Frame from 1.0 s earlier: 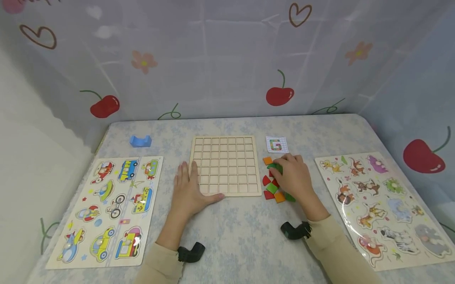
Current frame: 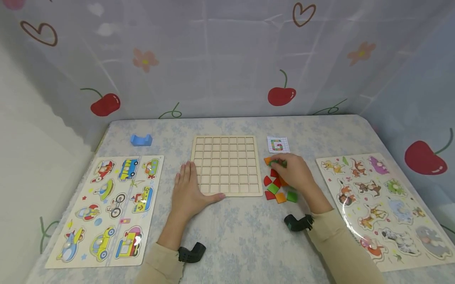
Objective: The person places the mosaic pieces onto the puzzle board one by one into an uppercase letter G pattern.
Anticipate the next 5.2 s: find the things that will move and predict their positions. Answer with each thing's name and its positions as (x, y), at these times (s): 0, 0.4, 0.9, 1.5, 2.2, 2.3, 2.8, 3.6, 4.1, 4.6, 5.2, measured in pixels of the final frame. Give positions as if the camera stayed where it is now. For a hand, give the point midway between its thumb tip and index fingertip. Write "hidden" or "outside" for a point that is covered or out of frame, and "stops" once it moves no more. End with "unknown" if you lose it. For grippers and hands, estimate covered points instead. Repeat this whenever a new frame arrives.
dark green quarter-circle tile: (276, 161) (258, 154) (235, 146) stops
orange square tile: (267, 160) (267, 160) (267, 160) (267, 160) (268, 161) (268, 161) (269, 161) (271, 160) (249, 147) (227, 144) (224, 147)
right hand: (271, 164) (257, 156) (237, 146) (234, 147) (239, 149) (243, 149) (268, 159) (271, 161) (249, 148) (227, 145) (224, 147)

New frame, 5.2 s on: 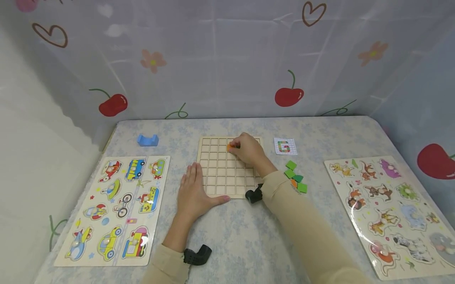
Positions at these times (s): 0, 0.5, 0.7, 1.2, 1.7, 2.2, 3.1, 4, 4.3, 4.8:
light green square tile: (291, 165) (291, 165) (291, 165) (291, 164) (290, 164) (273, 153) (222, 147) stops
right hand: (230, 148) (242, 150) (258, 154) (290, 161) (292, 163) (275, 152) (223, 147) (223, 149) (229, 148) (265, 157)

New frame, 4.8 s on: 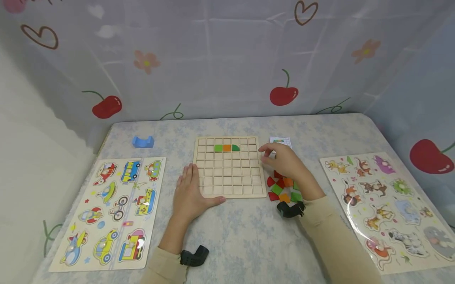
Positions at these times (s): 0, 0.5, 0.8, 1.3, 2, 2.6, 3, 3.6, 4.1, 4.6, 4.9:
dark green quarter-circle tile: (294, 177) (294, 177) (293, 176) (293, 172) (295, 166) (256, 151) (224, 147) (209, 148) stops
right hand: (261, 156) (292, 170) (296, 174) (296, 173) (297, 167) (258, 150) (227, 146) (212, 148) (212, 147) (214, 149) (226, 151)

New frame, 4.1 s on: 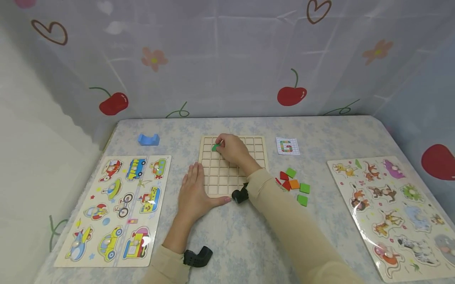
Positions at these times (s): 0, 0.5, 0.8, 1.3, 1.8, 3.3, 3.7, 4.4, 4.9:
light green square tile: (291, 173) (291, 173) (291, 173) (291, 173) (291, 173) (290, 172) (289, 168) (237, 151) (217, 153)
right hand: (218, 146) (220, 149) (232, 151) (266, 157) (296, 162) (294, 173) (292, 168) (240, 152) (220, 154)

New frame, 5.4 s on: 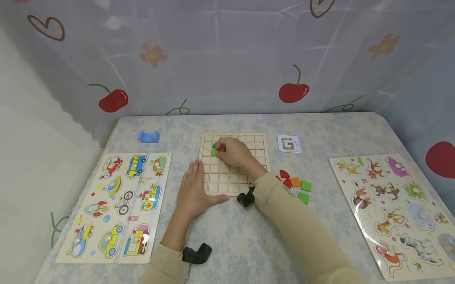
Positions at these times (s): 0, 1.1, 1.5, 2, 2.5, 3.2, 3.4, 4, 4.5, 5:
orange square tile: (295, 181) (295, 182) (295, 182) (297, 177) (273, 164) (226, 158) (221, 158) (215, 159) stops
right hand: (218, 153) (283, 171) (296, 181) (297, 178) (273, 165) (226, 158) (222, 158) (216, 160) (216, 159) (221, 165)

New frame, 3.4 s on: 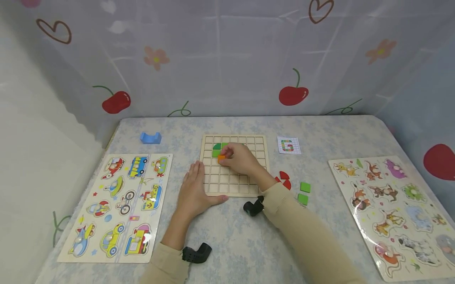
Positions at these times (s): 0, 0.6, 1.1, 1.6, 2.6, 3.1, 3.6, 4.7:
light green square tile: (305, 187) (305, 187) (305, 187) (305, 187) (305, 187) (305, 184) (284, 169) (216, 167)
right hand: (222, 159) (217, 161) (217, 160) (221, 166) (298, 183) (306, 186) (285, 169) (217, 168)

